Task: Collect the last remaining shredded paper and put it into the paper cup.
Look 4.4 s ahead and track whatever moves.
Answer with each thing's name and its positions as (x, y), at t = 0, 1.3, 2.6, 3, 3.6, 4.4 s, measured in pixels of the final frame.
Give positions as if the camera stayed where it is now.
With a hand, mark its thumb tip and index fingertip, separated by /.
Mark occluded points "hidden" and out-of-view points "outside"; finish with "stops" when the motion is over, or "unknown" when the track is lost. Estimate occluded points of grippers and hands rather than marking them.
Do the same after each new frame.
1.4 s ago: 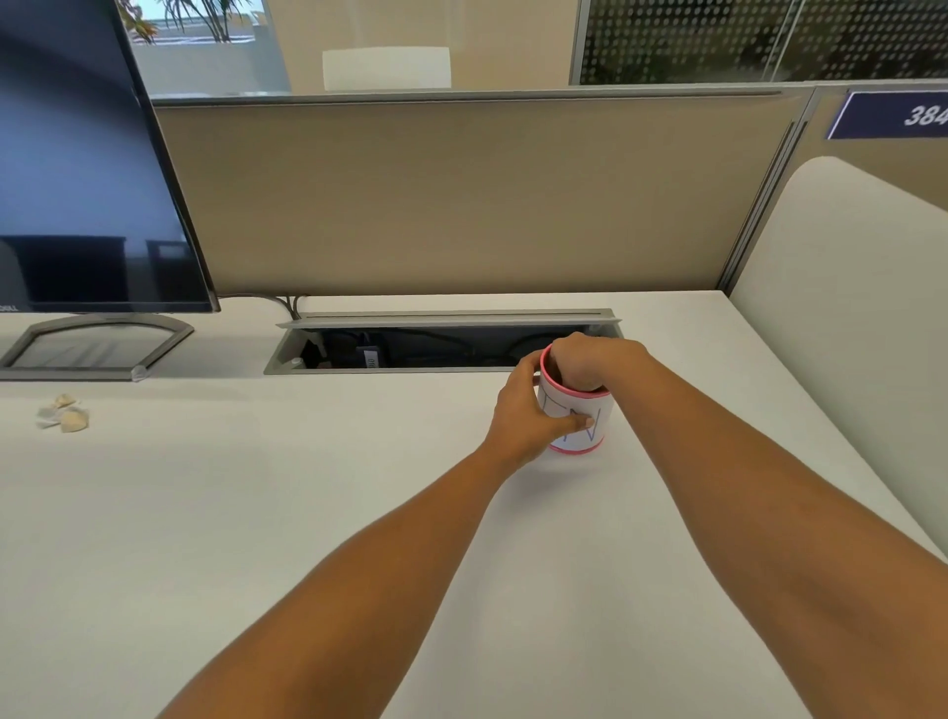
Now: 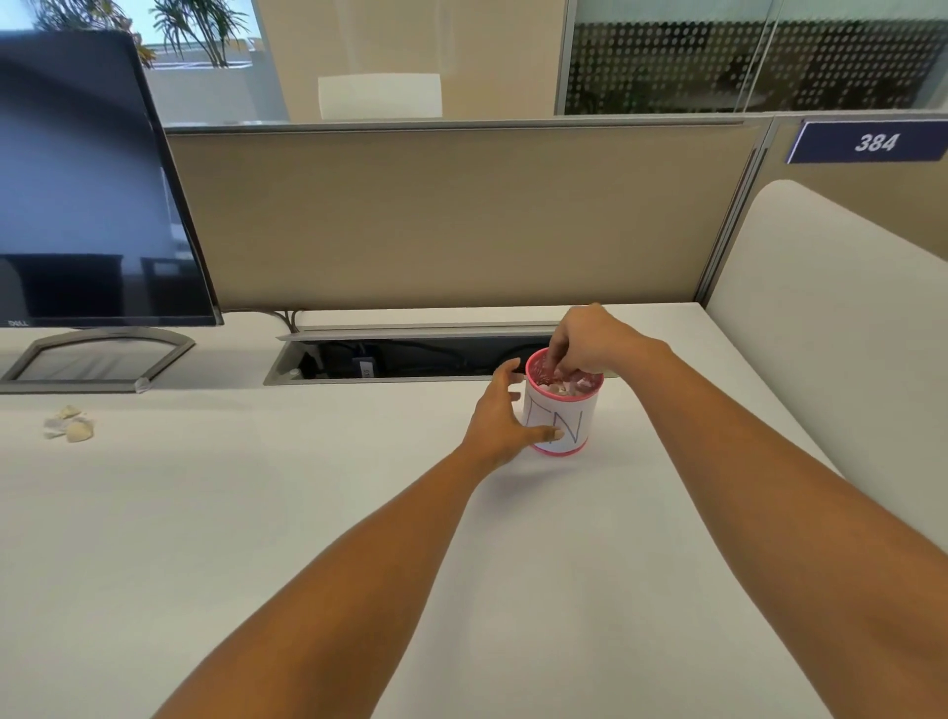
left hand: (560, 426)/(518, 360) (122, 655)/(128, 588) outside outside outside (67, 616)/(123, 584)
right hand: (555, 371)/(548, 362) (180, 650)/(240, 571) outside outside outside (222, 594)/(217, 589)

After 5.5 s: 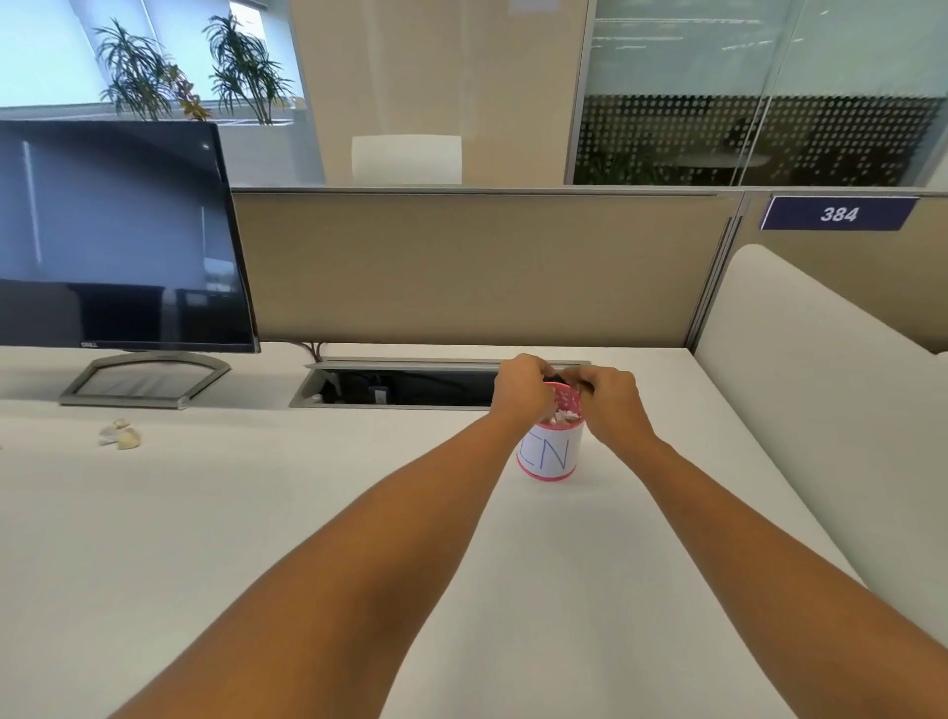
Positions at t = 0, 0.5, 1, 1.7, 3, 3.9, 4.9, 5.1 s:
clump of white and tan paper scraps: (120, 434) (120, 434) (120, 434) (120, 434) (140, 435) (104, 492) hidden hidden
left hand: (551, 381)/(548, 373) (513, 383)/(522, 377) (404, 482)/(409, 468) (54, 521)/(84, 504) (91, 440)/(117, 425) (30, 521)/(78, 476) (237, 531)/(268, 516) (335, 516)/(359, 504)
right hand: (579, 377)/(562, 373) (566, 396)/(553, 388) (441, 497)/(434, 488) (143, 534)/(147, 525) (133, 432)/(172, 396) (122, 490)/(129, 504) (354, 537)/(335, 538) (442, 502)/(427, 510)

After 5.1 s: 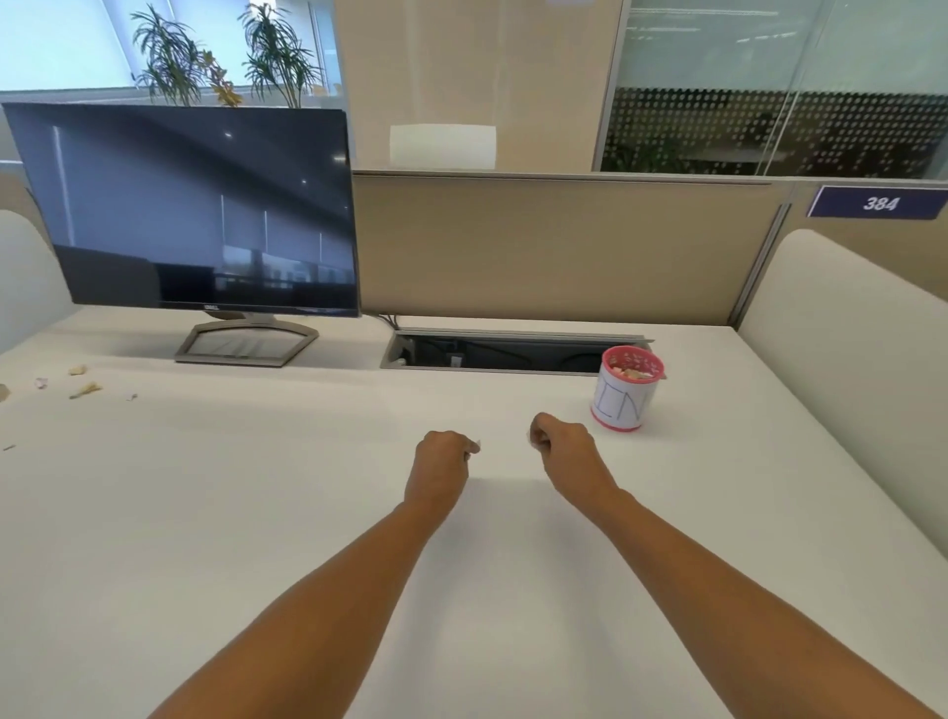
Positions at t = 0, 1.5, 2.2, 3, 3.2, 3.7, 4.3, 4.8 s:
long tan and white paper scrap: (84, 390) (84, 390) (84, 390) (84, 390) (84, 390) (84, 390) (81, 391) (56, 423)
left hand: (456, 448)/(471, 441) (611, 348)/(611, 342) (379, 460)/(392, 451) outside outside (24, 431)/outside outside/(8, 416) (12, 433)/(29, 423)
right hand: (549, 437)/(537, 444) (638, 361)/(634, 353) (446, 466)/(438, 469) (115, 500)/(120, 491) (99, 492)/(112, 467) (117, 433)/(146, 400) (77, 406)/(97, 375) (55, 413)/(70, 423)

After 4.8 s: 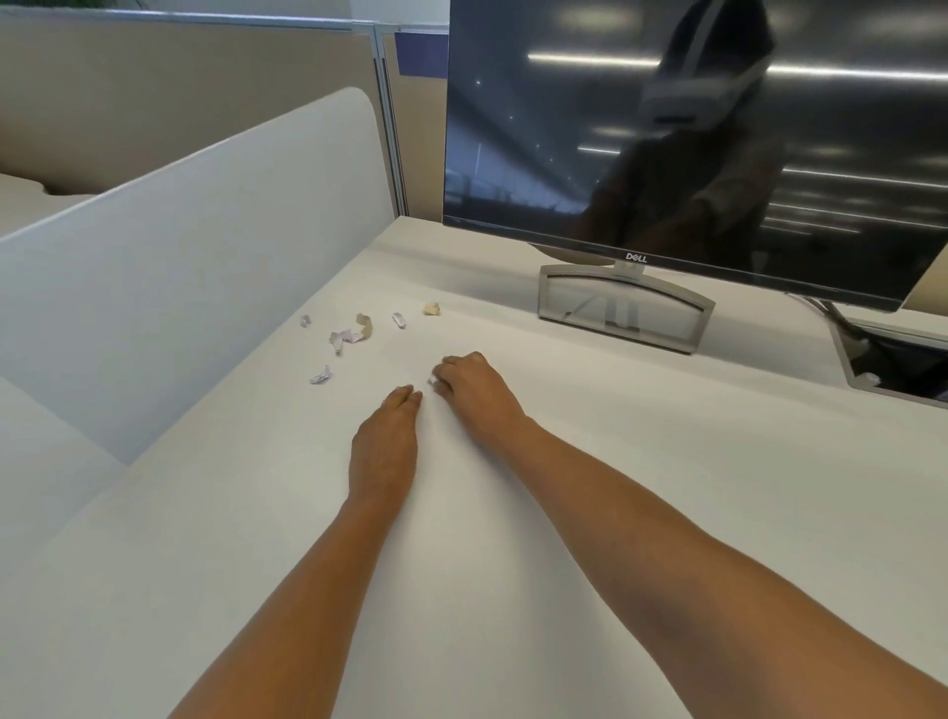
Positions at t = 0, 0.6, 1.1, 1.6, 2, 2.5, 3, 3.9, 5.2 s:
long tan and white paper scrap: (434, 383) (492, 470) (635, 603) outside outside outside hidden hidden hidden
left hand: (413, 398)/(414, 380) (407, 483)/(428, 492) (531, 584)/(567, 618) (900, 685)/outside outside outside outside outside (336, 438)/(312, 404)
right hand: (440, 373)/(441, 383) (505, 460)/(500, 470) (657, 601)/(642, 601) outside outside outside outside outside (517, 505)/(514, 462)

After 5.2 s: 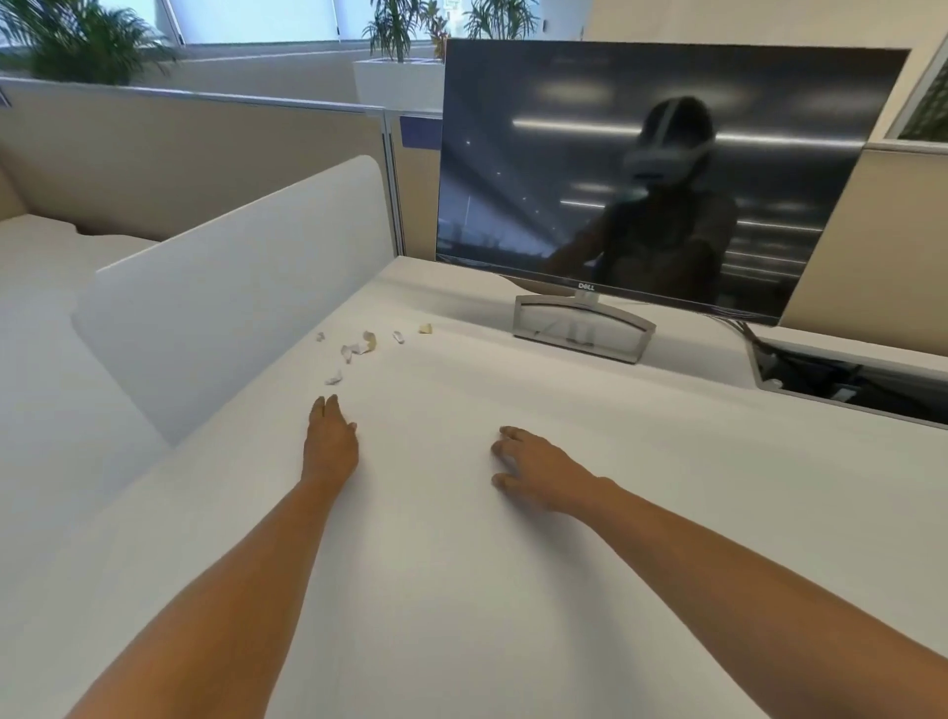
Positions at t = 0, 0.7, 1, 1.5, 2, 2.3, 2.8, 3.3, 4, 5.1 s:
left hand: (347, 424)/(328, 398) (331, 373)/(351, 334) (336, 357)/(346, 348) (336, 378)/(355, 377) (331, 456)/(354, 455) (386, 490)/(412, 493) (592, 540)/(609, 516) (904, 574)/(908, 559) outside outside
right hand: (491, 473)/(491, 443) (424, 369)/(436, 335) (401, 351)/(416, 316) (402, 366)/(394, 377) (434, 448)/(428, 461) (491, 502)/(486, 526) (750, 574)/(726, 584) outside outside outside

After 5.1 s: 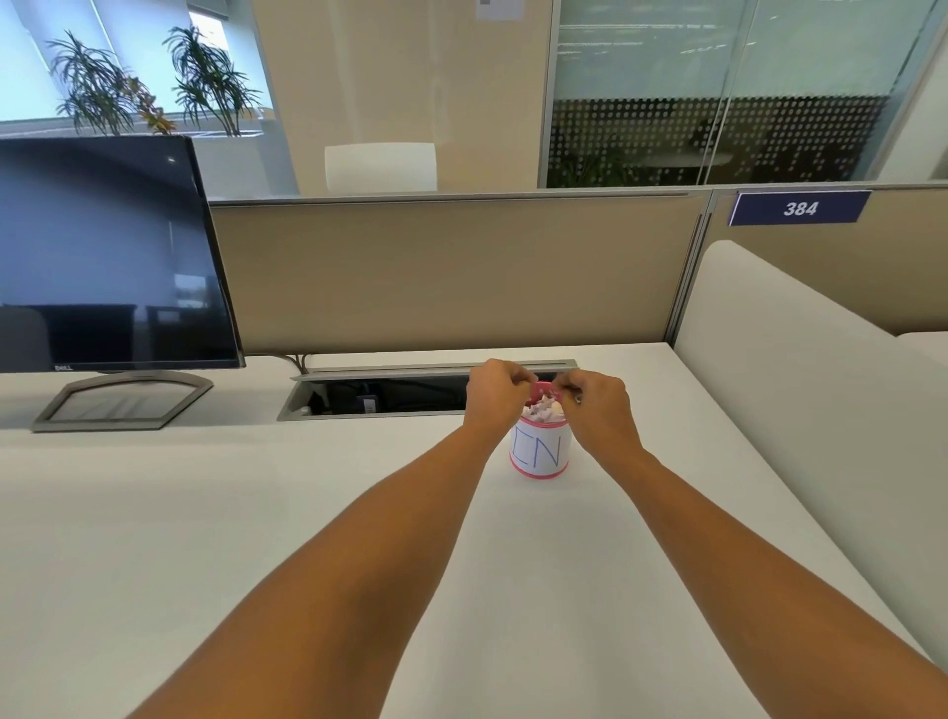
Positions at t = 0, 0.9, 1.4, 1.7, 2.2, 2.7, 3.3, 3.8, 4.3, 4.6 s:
curled tan and white paper scrap: outside outside outside outside outside outside outside outside (259, 532) (432, 504)
left hand: (522, 380)/(530, 379) (185, 532)/(205, 525) outside outside outside outside outside outside (160, 589)/(188, 588) (334, 545)/(360, 531)
right hand: (559, 383)/(555, 379) (257, 513)/(249, 513) outside outside outside outside outside outside (289, 555)/(273, 549) (436, 514)/(426, 499)

